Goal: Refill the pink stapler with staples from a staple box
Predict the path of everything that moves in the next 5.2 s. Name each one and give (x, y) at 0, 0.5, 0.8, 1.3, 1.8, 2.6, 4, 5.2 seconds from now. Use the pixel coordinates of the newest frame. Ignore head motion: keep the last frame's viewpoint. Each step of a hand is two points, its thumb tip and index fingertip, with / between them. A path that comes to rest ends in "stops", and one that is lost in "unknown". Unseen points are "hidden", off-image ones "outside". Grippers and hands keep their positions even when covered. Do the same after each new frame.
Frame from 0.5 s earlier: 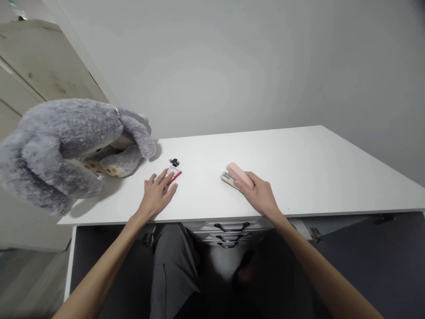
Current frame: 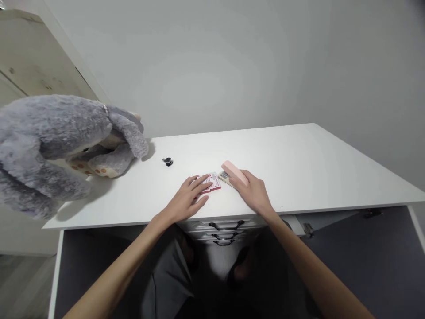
red and white staple box: hidden hidden (202, 188) (202, 179) (213, 174) (221, 174) (222, 179) (222, 179)
red and white staple box: (206, 184) (210, 184) (209, 183) (213, 177) hidden hidden hidden hidden
red and white staple box: (214, 181) (221, 181) (221, 180) (223, 178) (224, 177) (224, 189) stops
black binder clips: (168, 161) (168, 161) (168, 161) (168, 161) (168, 161) (168, 161) (168, 161) (200, 167)
left hand: (207, 198)/(214, 184) (219, 194)/(216, 173) (217, 195)/(213, 170) (217, 189)/(209, 167) (230, 188)/(218, 156) (211, 157)/(219, 154) (212, 180)/(214, 165) (193, 173)/(201, 162)
right hand: (232, 178)/(233, 174) (229, 178)/(230, 163) (236, 172)/(234, 164) (239, 170)/(235, 165) (238, 170)/(234, 166) (233, 172)/(230, 164) (234, 173)/(231, 166) (233, 175)/(231, 167)

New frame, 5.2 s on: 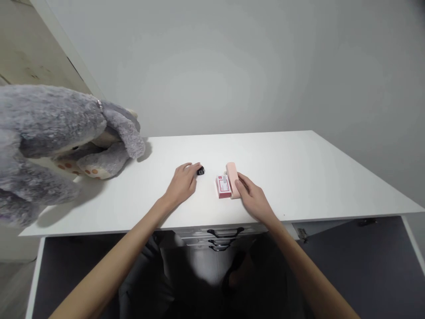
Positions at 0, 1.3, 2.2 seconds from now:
black binder clips: (201, 170) (220, 173) (220, 173)
left hand: (193, 177)/(202, 166) (199, 177)/(206, 164) (166, 183)/(176, 171)
right hand: (237, 181)/(233, 172) (242, 179)/(239, 170) (187, 182)/(196, 170)

